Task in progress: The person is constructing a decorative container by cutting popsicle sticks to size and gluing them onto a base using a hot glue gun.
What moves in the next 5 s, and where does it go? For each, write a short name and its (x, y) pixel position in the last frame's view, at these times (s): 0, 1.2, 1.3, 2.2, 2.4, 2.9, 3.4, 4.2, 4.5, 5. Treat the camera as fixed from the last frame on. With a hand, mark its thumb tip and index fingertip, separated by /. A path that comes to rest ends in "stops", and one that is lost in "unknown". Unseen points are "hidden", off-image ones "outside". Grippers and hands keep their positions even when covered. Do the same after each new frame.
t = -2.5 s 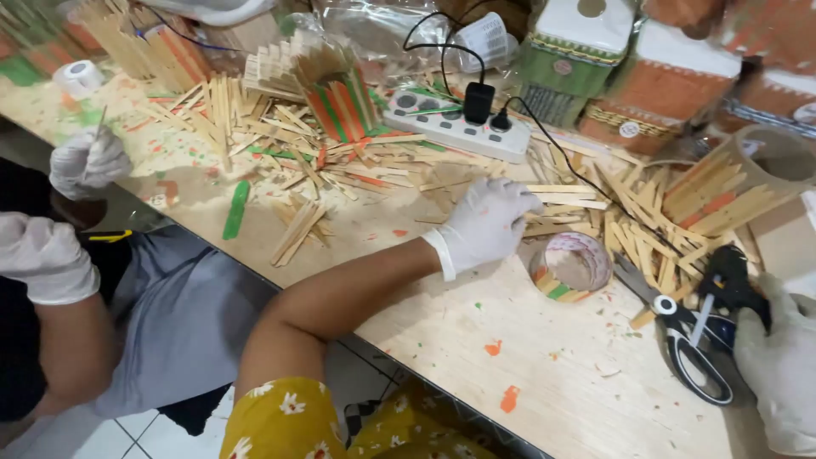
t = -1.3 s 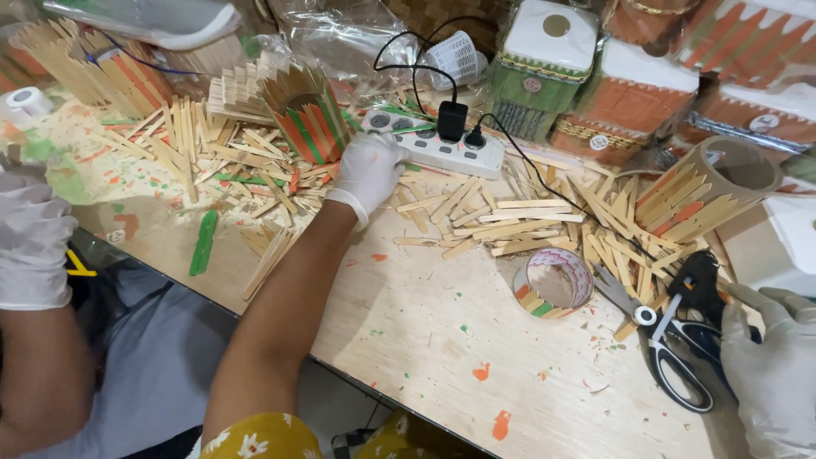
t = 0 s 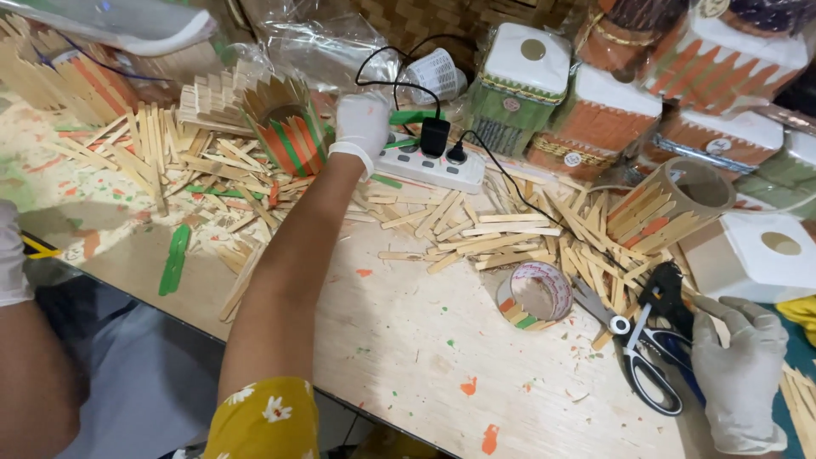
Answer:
green popsicle stick: (411, 116) (646, 318) (650, 322) (619, 345) (620, 350) (686, 316) (636, 328) (633, 337) (626, 334) (686, 326)
green popsicle stick: hidden (651, 322) (655, 324) (625, 348) (626, 354) (695, 320) (643, 331) (642, 338) (634, 337) (689, 331)
green popsicle stick: hidden (635, 316) (638, 319) (603, 345) (600, 351) (593, 332) (586, 338) (585, 345) (586, 368) (471, 261)
left hand: (373, 121)/(371, 107) (592, 337)/(600, 328) (600, 343)/(607, 333) (604, 355)/(611, 344) (598, 361)/(608, 352) (595, 342)/(603, 327) (597, 358)/(596, 335) (618, 339)/(621, 324) (568, 361)/(571, 364) (413, 167)/(412, 189)
right hand: (706, 312)/(704, 295) (603, 338)/(606, 332) (606, 339)/(610, 336) (584, 371)/(585, 350) (598, 373)/(596, 362) (654, 332)/(664, 317) (608, 355)/(602, 340) (601, 380)/(608, 367) (604, 377)/(607, 364) (667, 349)/(643, 338)

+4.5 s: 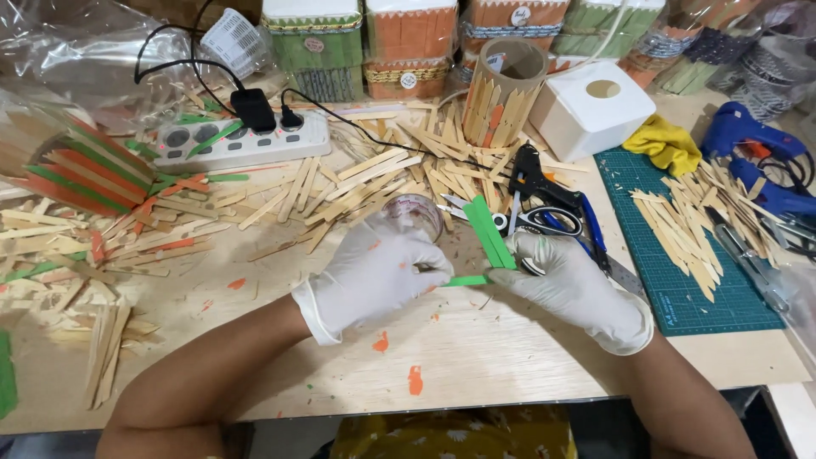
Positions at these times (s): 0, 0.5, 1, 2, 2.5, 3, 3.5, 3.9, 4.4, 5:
black and white scissors: (513, 222) (513, 222) (513, 222) (513, 222) (513, 222) (513, 222) (510, 213) (508, 230) (553, 316) (558, 355)
green popsicle stick: (485, 233) (530, 203) (499, 203) (460, 252) (438, 225) (472, 300) (467, 304) (470, 309) (468, 299) (461, 314)
green popsicle stick: (495, 232) (538, 205) (507, 202) (485, 246) (483, 263) (487, 256) stops
green popsicle stick: (462, 280) (330, 226) (226, 184) (219, 200) stops
left hand: (438, 283)/(443, 284) (226, 154)/(242, 177) (190, 176)/(191, 185) (455, 253)/(450, 251) (450, 228)/(449, 220) (466, 311)/(462, 301) (474, 313)/(478, 301) (465, 310)/(476, 310) (467, 299)/(469, 293) (464, 317)/(460, 305)
right hand: (478, 281)/(479, 267) (521, 231)/(502, 229) (508, 231)/(507, 227) (481, 278)/(488, 267) (507, 287)/(513, 280) (553, 207)/(565, 184) (527, 262)/(538, 221) (536, 247)/(567, 248) (568, 337)/(564, 317) (500, 379)/(504, 345)

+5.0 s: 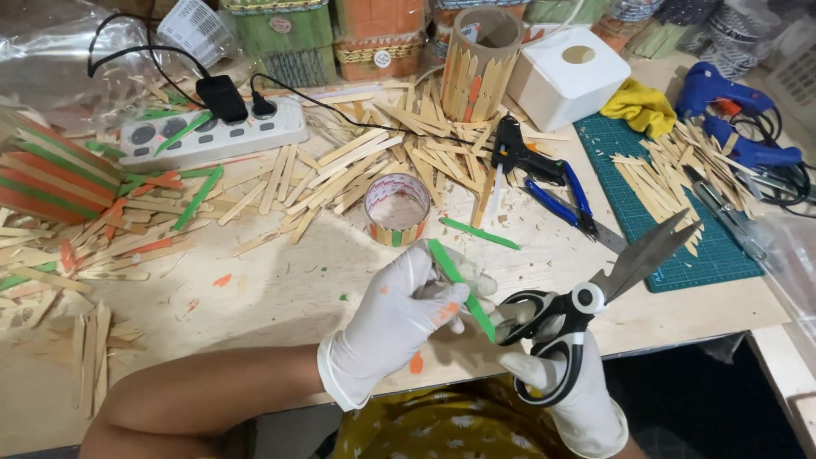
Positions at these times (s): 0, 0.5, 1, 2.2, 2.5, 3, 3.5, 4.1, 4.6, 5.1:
black and white scissors: (581, 306) (578, 282) (569, 273) (501, 309) (502, 311) (504, 315) (520, 326) (498, 331) (499, 328) (506, 324)
green popsicle stick: (463, 289) (490, 320) (471, 311) (464, 306) (466, 308) (464, 328) (457, 266) (466, 324) (466, 330) (464, 332)
left hand: (467, 292)/(461, 280) (478, 295)/(471, 262) (484, 303)/(469, 313) (479, 295)/(478, 282) (480, 296)/(477, 283) (480, 308)/(481, 311) (442, 264)/(476, 291) (487, 306)/(482, 304) (485, 310)/(480, 310) (483, 310)/(466, 320)
right hand: (507, 350)/(507, 317) (527, 326)/(548, 299) (562, 263)/(556, 265) (500, 353)/(496, 338) (513, 297)/(507, 346) (502, 362)/(503, 357) (517, 381)/(493, 366) (499, 317)/(486, 344) (501, 311)/(490, 365) (495, 365)/(492, 359)

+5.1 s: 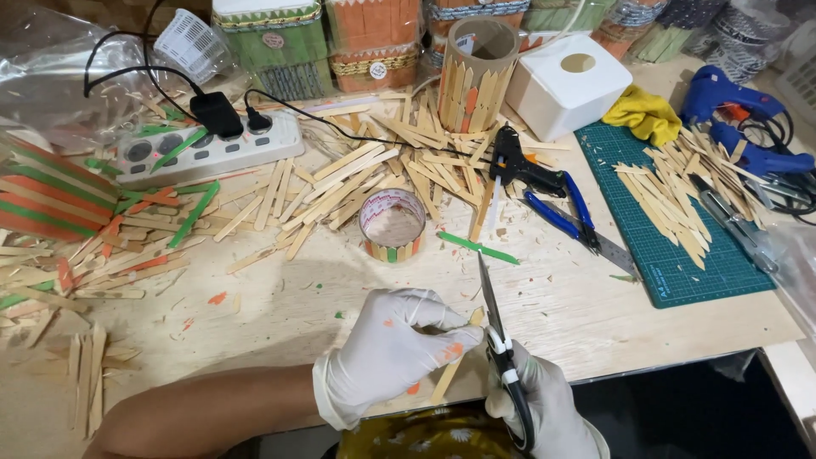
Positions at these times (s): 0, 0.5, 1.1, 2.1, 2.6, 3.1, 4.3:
black and white scissors: (501, 348) (580, 328) (579, 301) (611, 288) (666, 279) (642, 221) (528, 170)
tape roll ring decorated with short sticks: (391, 224) (391, 224) (391, 224) (391, 224) (406, 216) (416, 209) (440, 207)
green popsicle stick: (458, 356) (491, 343) (504, 340) (499, 235) (540, 240) (513, 218) (455, 219)
left hand: (477, 332)/(459, 344) (478, 334)/(485, 330) (477, 341)/(482, 336) (485, 251)/(483, 243) (455, 246)/(481, 217) (436, 239)/(420, 220) (453, 228)/(444, 199)
right hand: (492, 386)/(490, 379) (510, 367)/(511, 352) (528, 335)/(543, 323) (485, 303)/(524, 291) (535, 279)/(572, 280) (527, 247)/(557, 240) (488, 230)/(500, 212)

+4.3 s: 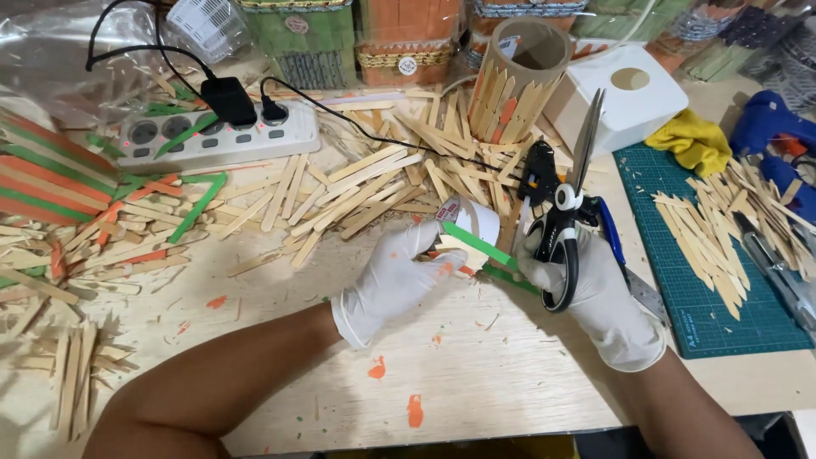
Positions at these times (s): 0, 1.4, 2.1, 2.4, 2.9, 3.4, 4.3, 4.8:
black and white scissors: (567, 201) (564, 206) (557, 204) (558, 204) (567, 202) (560, 205) (475, 278) (477, 260)
tape roll ring decorated with short sticks: (465, 232) (465, 234) (464, 236) (464, 237) (464, 233) (460, 238) (405, 168) (425, 185)
green popsicle stick: (479, 245) (479, 248) (479, 251) (478, 252) (484, 250) (479, 254) (443, 174) (462, 198)
left hand: (477, 256)/(470, 222) (470, 248)/(467, 236) (479, 246)/(469, 236) (461, 251)/(456, 244) (490, 277)/(481, 245) (477, 254)/(470, 237) (407, 196)/(407, 175) (431, 220)/(431, 195)
right hand: (514, 262)/(529, 243) (504, 273)/(520, 247) (518, 267)/(525, 242) (517, 265)/(526, 243) (528, 263)/(536, 242) (520, 268)/(528, 246) (459, 346)/(448, 308) (462, 320)/(454, 295)

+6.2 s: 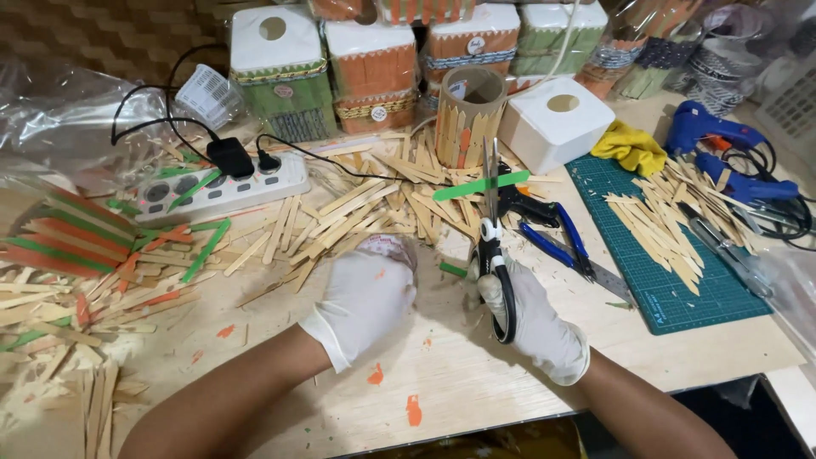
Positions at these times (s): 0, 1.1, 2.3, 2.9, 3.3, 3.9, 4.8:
black and white scissors: (491, 237) (481, 263) (484, 266) (480, 267) (483, 270) (503, 241) (540, 221)
tape roll ring decorated with short sticks: (388, 254) (382, 300) stops
green popsicle stick: (481, 186) (477, 216) (477, 220) (476, 229) (473, 230) (465, 219) (405, 166)
left hand: (412, 286)/(395, 285) (453, 236)/(462, 219) (459, 241)/(466, 226) (461, 247)/(462, 255) (459, 245)/(461, 243) (464, 229)/(469, 225) (404, 182)/(415, 170)
right hand: (464, 272)/(462, 280) (476, 315)/(467, 291) (472, 313)/(477, 290) (461, 310)/(447, 259) (454, 304)/(467, 290) (483, 286)/(479, 285) (489, 240)/(512, 235)

